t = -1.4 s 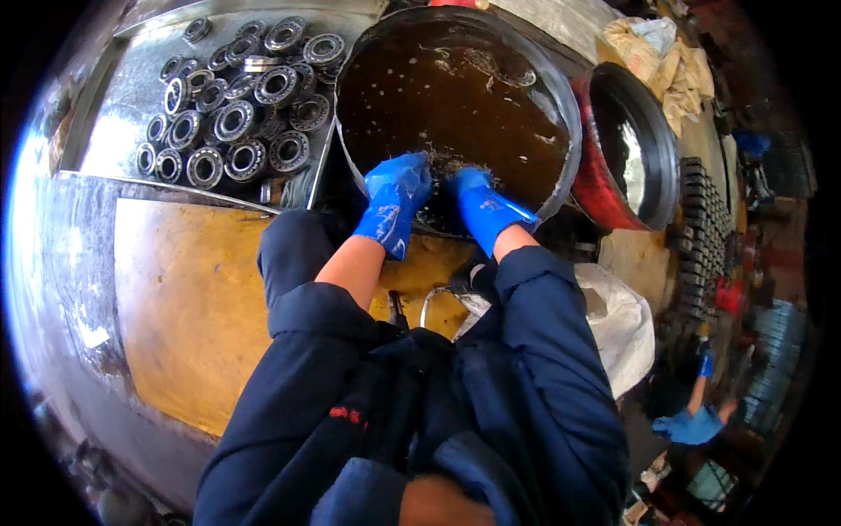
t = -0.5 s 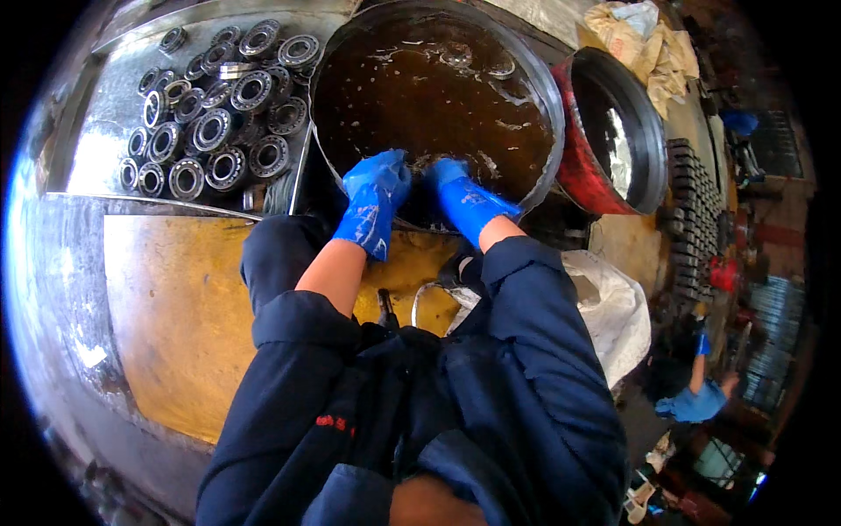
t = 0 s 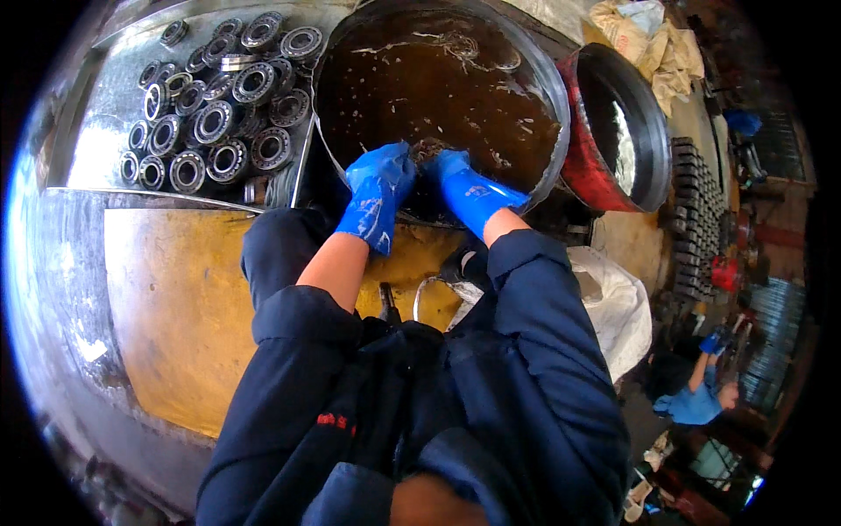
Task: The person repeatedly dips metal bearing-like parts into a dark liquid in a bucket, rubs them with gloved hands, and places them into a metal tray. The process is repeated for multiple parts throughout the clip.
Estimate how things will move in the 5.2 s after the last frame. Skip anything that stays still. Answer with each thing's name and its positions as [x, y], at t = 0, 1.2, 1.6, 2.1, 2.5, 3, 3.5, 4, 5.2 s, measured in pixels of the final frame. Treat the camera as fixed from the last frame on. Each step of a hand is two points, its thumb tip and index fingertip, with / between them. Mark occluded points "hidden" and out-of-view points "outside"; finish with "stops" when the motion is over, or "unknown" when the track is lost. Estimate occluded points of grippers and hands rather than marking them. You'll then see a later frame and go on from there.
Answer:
steel roller bearing: [427, 155] hidden [414, 169] [420, 166] [390, 153] [467, 133] [478, 130] [474, 117] [433, 132]
left hand: [405, 161]/[398, 149] [405, 160]/[400, 152] [394, 163]/[389, 152] [401, 162]/[394, 151] [376, 167]/[369, 155] [394, 163]/[390, 155] [389, 164]/[385, 154] [397, 135]/[394, 127] [406, 91]/[437, 102]
right hand: [421, 164]/[425, 161] [426, 173]/[432, 168] [424, 164]/[423, 159] [425, 170]/[432, 161] [380, 175]/[389, 170] [492, 138]/[493, 137] [502, 141]/[494, 132] [494, 129]/[490, 122] [495, 117]/[472, 109]

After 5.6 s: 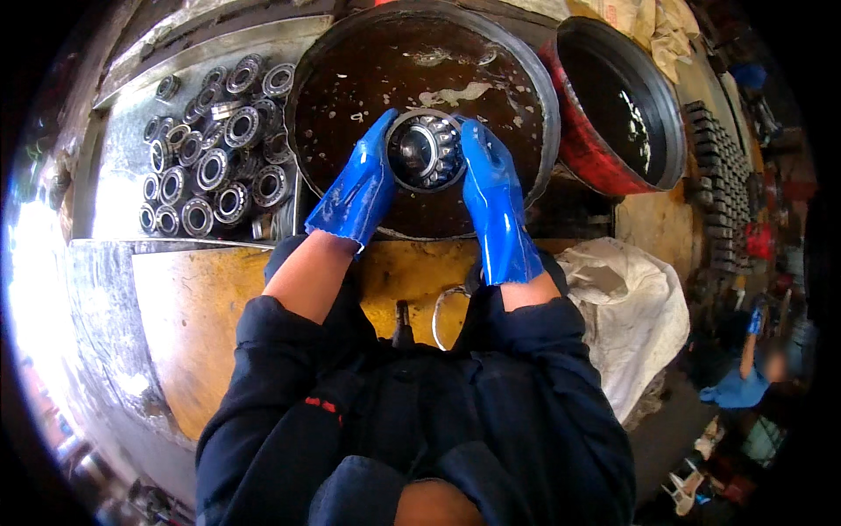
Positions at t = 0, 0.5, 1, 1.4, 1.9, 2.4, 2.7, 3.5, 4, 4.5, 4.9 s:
steel roller bearing: [426, 150] [429, 149] [469, 133] [460, 136] [439, 135] [408, 137] [409, 142] [413, 150] [438, 162] [236, 129] [194, 170]
left hand: [402, 142]/[396, 118] [403, 140]/[399, 114] [419, 111]/[430, 107] [412, 109]/[433, 108] [419, 113]/[435, 118] [411, 128]/[424, 122] [411, 129]/[420, 122] [417, 141]/[423, 129] [422, 158]/[439, 146] [228, 150]/[223, 128] [283, 109]/[297, 88]
right hand: [467, 129]/[459, 121] [427, 135]/[447, 118] [419, 151]/[431, 115] [449, 125]/[441, 115] [465, 113]/[450, 113] [465, 116]/[455, 96] [461, 124]/[450, 102] [460, 120]/[448, 118] [453, 143]/[447, 143] [440, 143]/[437, 138] [442, 157]/[448, 152]

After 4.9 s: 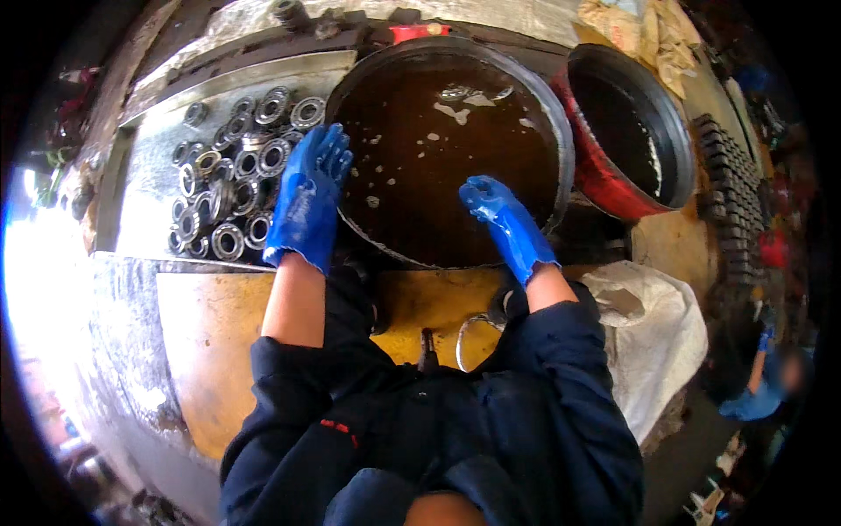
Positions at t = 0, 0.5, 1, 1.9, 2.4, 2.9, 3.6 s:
left hand: [315, 147]/[326, 127] [288, 123]/[306, 111] [292, 123]/[311, 111] unknown
right hand: [461, 191]/[466, 186] [487, 165]/[500, 161] [494, 187]/[500, 180] [523, 188]/[527, 185] [516, 201]/[521, 193] [463, 212]/[466, 211] [442, 229]/[460, 218]

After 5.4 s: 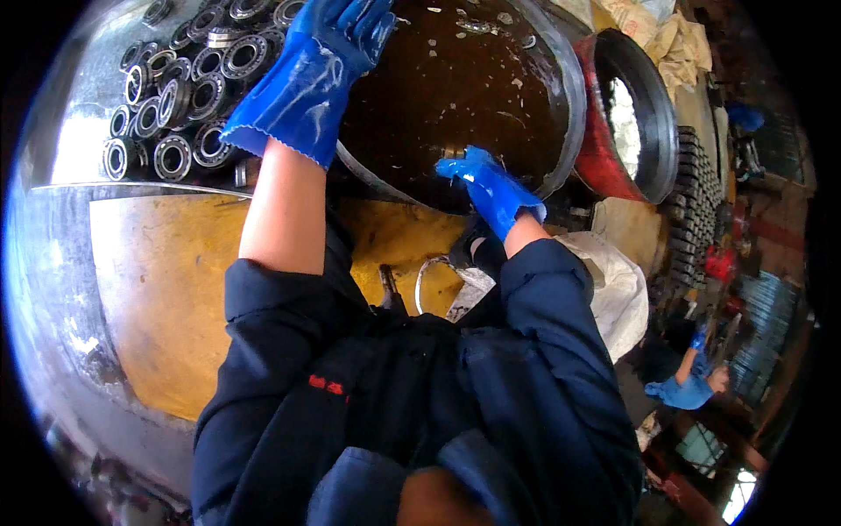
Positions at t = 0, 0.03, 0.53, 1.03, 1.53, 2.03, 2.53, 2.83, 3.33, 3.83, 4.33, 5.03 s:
steel roller bearing: [452, 158] [450, 158] [436, 163] hidden hidden hidden hidden hidden hidden hidden [465, 135] hidden
right hand: [430, 166]/[438, 154] [434, 162]/[443, 151] [429, 170]/[448, 151] [433, 168]/[442, 156] [450, 161]/[451, 150] [448, 161]/[457, 148] [466, 169]/[466, 151] [469, 167]/[465, 155] [464, 168]/[463, 155] [470, 165]/[468, 152] [469, 165]/[467, 152] [482, 149]/[489, 136]

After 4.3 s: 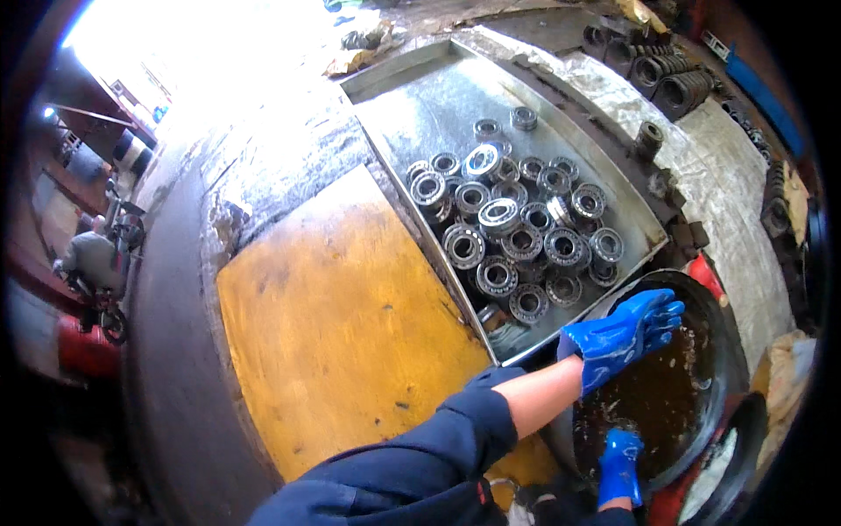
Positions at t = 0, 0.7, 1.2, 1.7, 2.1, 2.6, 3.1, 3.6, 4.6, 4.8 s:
left hand: [657, 294]/[672, 292] [659, 296]/[673, 293] [660, 293]/[673, 291] [659, 289]/[674, 289] [655, 289]/[671, 287] [655, 288]/[672, 288] [655, 288]/[672, 289] [643, 277]/[655, 286] [652, 278]/[665, 283] [653, 279]/[666, 284]
right hand: [606, 452]/[613, 443] [620, 448]/[632, 443] [616, 449]/[628, 441] [610, 445]/[617, 439] [612, 445]/[620, 440] [613, 445]/[623, 439] [609, 447]/[618, 437] [603, 435]/[612, 435] [606, 445]/[612, 441] [607, 439]/[613, 434]

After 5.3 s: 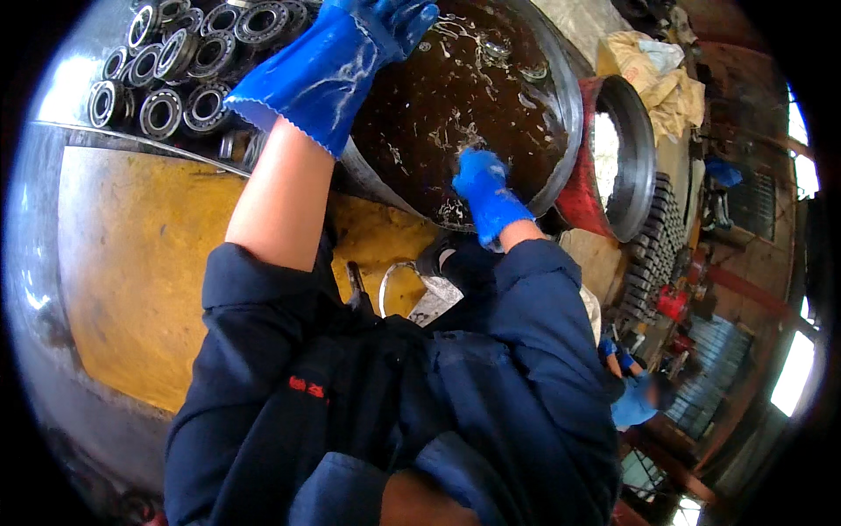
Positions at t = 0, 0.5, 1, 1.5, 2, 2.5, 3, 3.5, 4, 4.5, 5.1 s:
steel roller bearing: [472, 151] [470, 152] [468, 157] [465, 156] [467, 156] [464, 156] [460, 155] [466, 151] [454, 149] [473, 153] [502, 137]
left hand: outside outside outside outside outside outside outside outside outside [448, 3]/[467, 3] [452, 56]/[462, 62]
right hand: [461, 175]/[466, 164] [461, 175]/[467, 167] [457, 179]/[460, 170] [459, 180]/[459, 167] [458, 178]/[464, 170] [458, 181]/[460, 171] [457, 183]/[459, 171] [458, 181]/[461, 170] [448, 181]/[450, 170] [497, 164]/[494, 172] [527, 154]/[516, 147]

